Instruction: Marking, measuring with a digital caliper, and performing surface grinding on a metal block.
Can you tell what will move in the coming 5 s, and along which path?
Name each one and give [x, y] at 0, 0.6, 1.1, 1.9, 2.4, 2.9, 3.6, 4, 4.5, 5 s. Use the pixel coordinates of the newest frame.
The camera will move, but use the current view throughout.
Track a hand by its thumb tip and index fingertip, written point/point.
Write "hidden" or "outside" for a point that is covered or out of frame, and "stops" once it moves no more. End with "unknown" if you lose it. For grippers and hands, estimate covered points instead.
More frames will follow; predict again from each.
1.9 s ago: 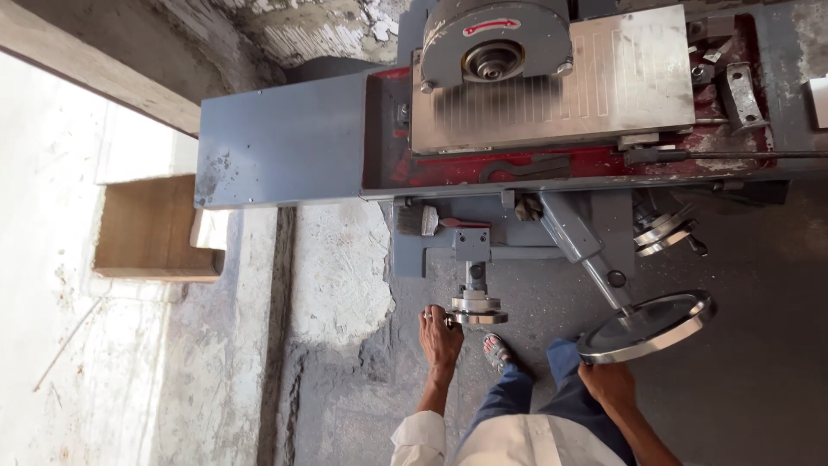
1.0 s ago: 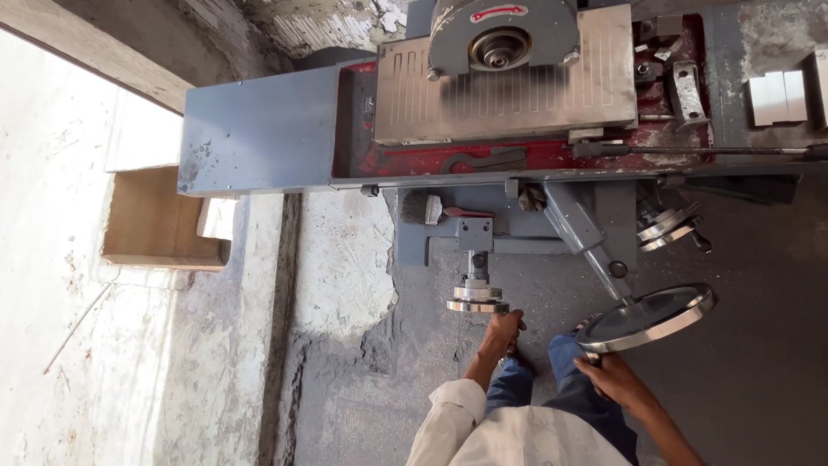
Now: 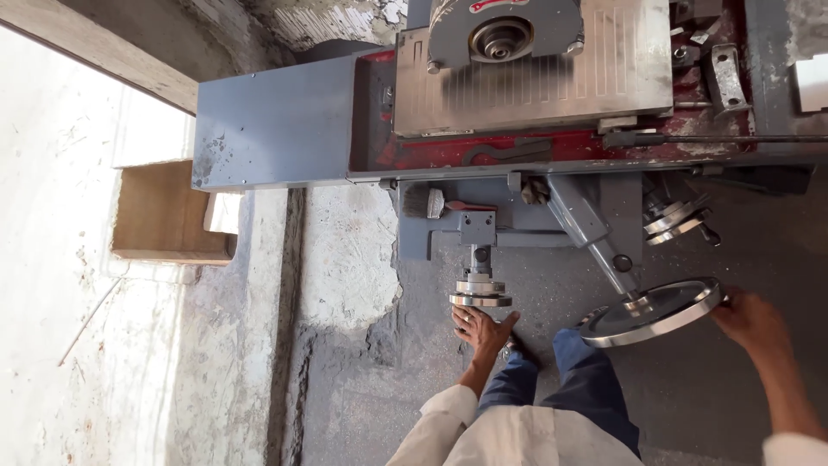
left hand: [512, 313]/[462, 302] [430, 303]/[448, 316] [507, 320]/[479, 301] [432, 292]/[477, 306] [477, 317]/[448, 289] [470, 313]/[452, 303] [517, 295]/[508, 313] [463, 295]/[511, 312] [455, 298]/[504, 313] [433, 305]/[433, 296]
right hand: [693, 312]/[700, 314] [621, 352]/[625, 357] [585, 359]/[593, 361] [571, 351]/[582, 365] [616, 323]/[627, 314] [696, 308]/[702, 308] [681, 325]/[696, 342] [588, 356]/[596, 353] [644, 347]/[648, 355] [663, 335]/[671, 343]

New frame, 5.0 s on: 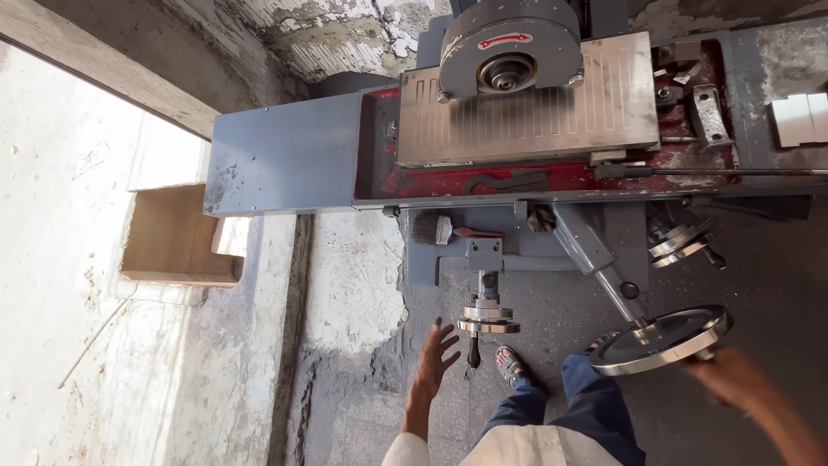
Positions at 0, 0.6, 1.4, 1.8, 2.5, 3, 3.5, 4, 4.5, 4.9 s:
left hand: [440, 330]/[440, 320] [475, 340]/[471, 341] [494, 326]/[504, 332] [484, 325]/[513, 342] [489, 343]/[448, 321] [469, 344]/[452, 335] [532, 328]/[505, 330] [500, 323]/[510, 332] [456, 335]/[461, 339] [512, 347]/[491, 330]
right hand: [672, 363]/[681, 372] [638, 370]/[646, 369] [619, 387]/[626, 395] [627, 364]/[637, 352] [615, 384]/[621, 392] [674, 366]/[681, 369] [594, 378]/[603, 374] [603, 386]/[607, 395] [695, 346]/[703, 352] [597, 378]/[606, 379]

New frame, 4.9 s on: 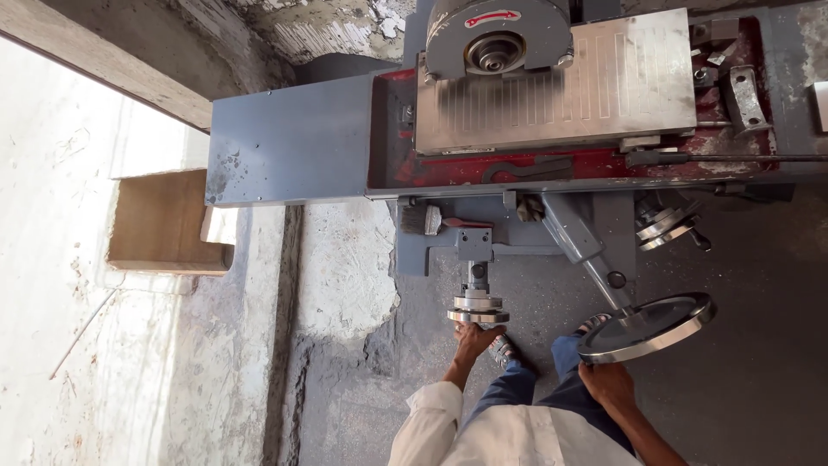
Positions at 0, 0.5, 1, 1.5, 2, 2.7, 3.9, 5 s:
small chrome handwheel: [477, 316] [477, 313] [472, 317] [478, 327] [476, 323] [480, 316] [417, 325] [417, 325]
large chrome-rimmed handwheel: [646, 328] [644, 327] [640, 331] [648, 339] [644, 336] [649, 333] [544, 346] [566, 318]
long metal lever with black grip: [737, 158] [737, 158] [737, 158] [737, 158] [737, 158] [737, 158] [740, 199] [615, 150]
left hand: [501, 330]/[481, 313] [511, 306]/[470, 312] [477, 324]/[443, 322] [472, 326]/[471, 325] [512, 316]/[474, 320] [445, 314]/[456, 325] [514, 329]/[520, 344] [636, 231]/[606, 229]
right hand: [583, 359]/[591, 359] [600, 367]/[610, 381] [670, 340]/[678, 350] [594, 363]/[604, 359] [580, 368]/[588, 377] [613, 347]/[628, 334] outside [561, 156]/[595, 172]

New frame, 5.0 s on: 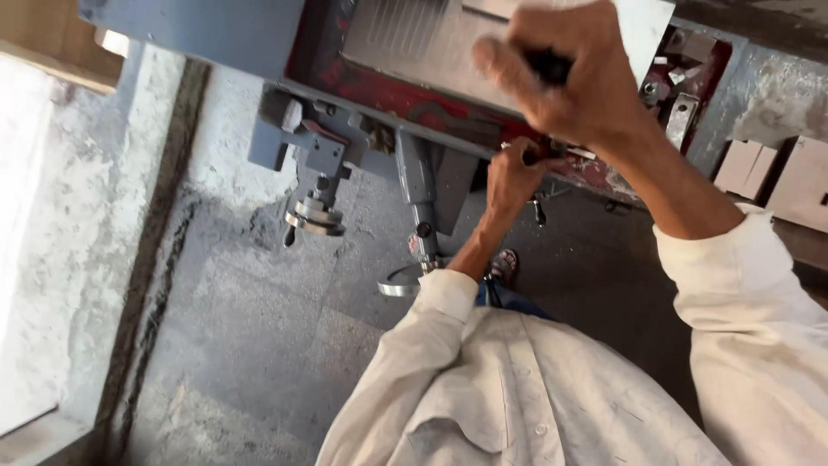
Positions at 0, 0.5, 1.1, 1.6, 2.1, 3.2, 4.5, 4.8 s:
long metal lever with black grip: [546, 84] [294, 99] [486, 43] stops
small metal block: [486, 8] [486, 8] outside outside [629, 113] [581, 105] [599, 99] [570, 97]
green digital caliper: hidden hidden hidden hidden hidden hidden outside [666, 107]
left hand: [563, 166]/[538, 154] [537, 220]/[533, 202] outside [565, 29]/outside [600, 162]/[652, 46] [564, 156]/[573, 80] [567, 142]/[562, 83] [542, 138]/[534, 81]
right hand: [507, 61]/[539, 94] [289, 132]/[283, 78] [466, 169]/[467, 148] [614, 179]/[614, 167] [601, 91]/[590, 94] [563, 142]/[554, 149] [758, 115]/[801, 100] [635, 117]/[665, 81]

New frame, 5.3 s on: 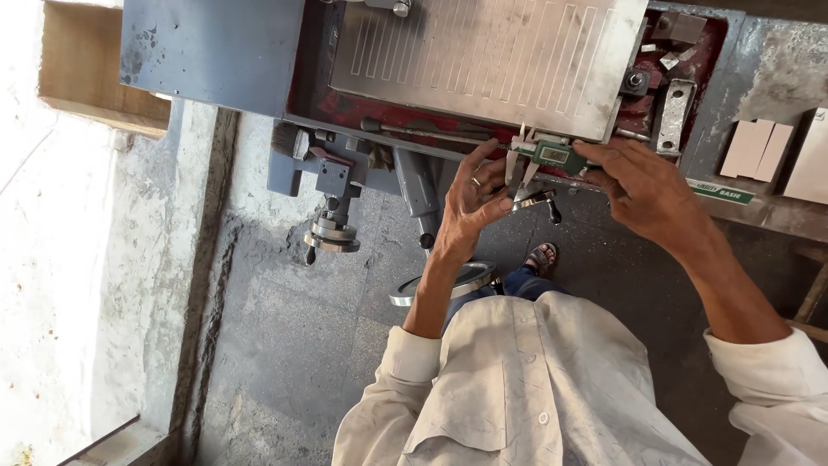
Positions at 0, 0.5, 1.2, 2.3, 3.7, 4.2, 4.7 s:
small metal block: [511, 168] [507, 171] [503, 182] [537, 203] outside outside [827, 183]
green digital caliper: [582, 163] [579, 163] [574, 175] [759, 117] outside stops
left hand: [508, 207]/[492, 144] [504, 208]/[487, 150] [507, 204]/[485, 154] [539, 224]/[515, 165] [746, 226]/[815, 135] [754, 230]/[814, 139] [755, 231]/[817, 138]
right hand: [586, 181]/[576, 145] [570, 184]/[585, 157] [568, 197]/[584, 174] [728, 135]/[757, 139] outside outside [824, 189]/outside

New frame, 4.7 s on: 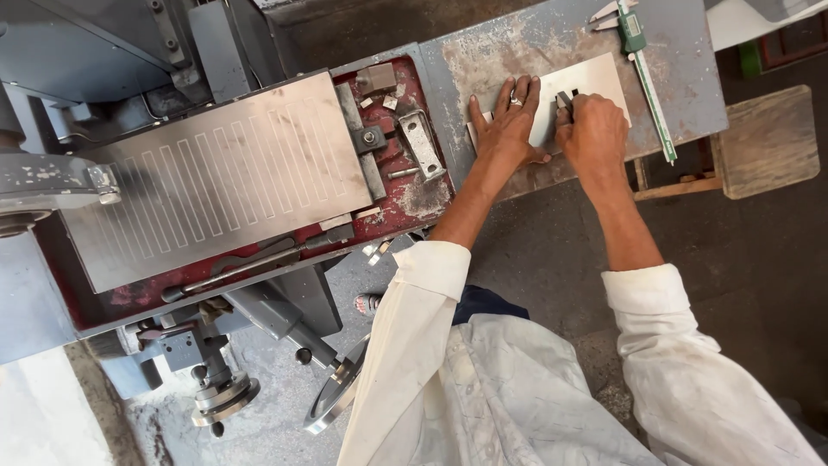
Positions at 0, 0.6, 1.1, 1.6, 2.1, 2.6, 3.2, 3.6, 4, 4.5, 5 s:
small metal block: [564, 107] [586, 104] [583, 105] [585, 71] [587, 72] [581, 66] [589, 91] [588, 90] [585, 84] [590, 111] [480, 208]
left hand: [545, 169]/[535, 79] [544, 169]/[532, 81] [541, 172]/[531, 81] [540, 170]/[531, 80] [539, 170]/[534, 81] [538, 168]/[533, 81] [537, 167]/[533, 82] [538, 168]/[534, 81] [541, 170]/[531, 81] [555, 161]/[574, 89] [486, 231]/[474, 162]
right hand: [565, 113]/[578, 117] [588, 112]/[593, 110] [584, 112]/[595, 109] [583, 69]/[590, 64] [586, 69]/[597, 32] [578, 70]/[587, 37] [583, 95]/[596, 61] [583, 93]/[596, 58] [585, 92]/[592, 58] [574, 127]/[597, 54] [482, 208]/[486, 141]

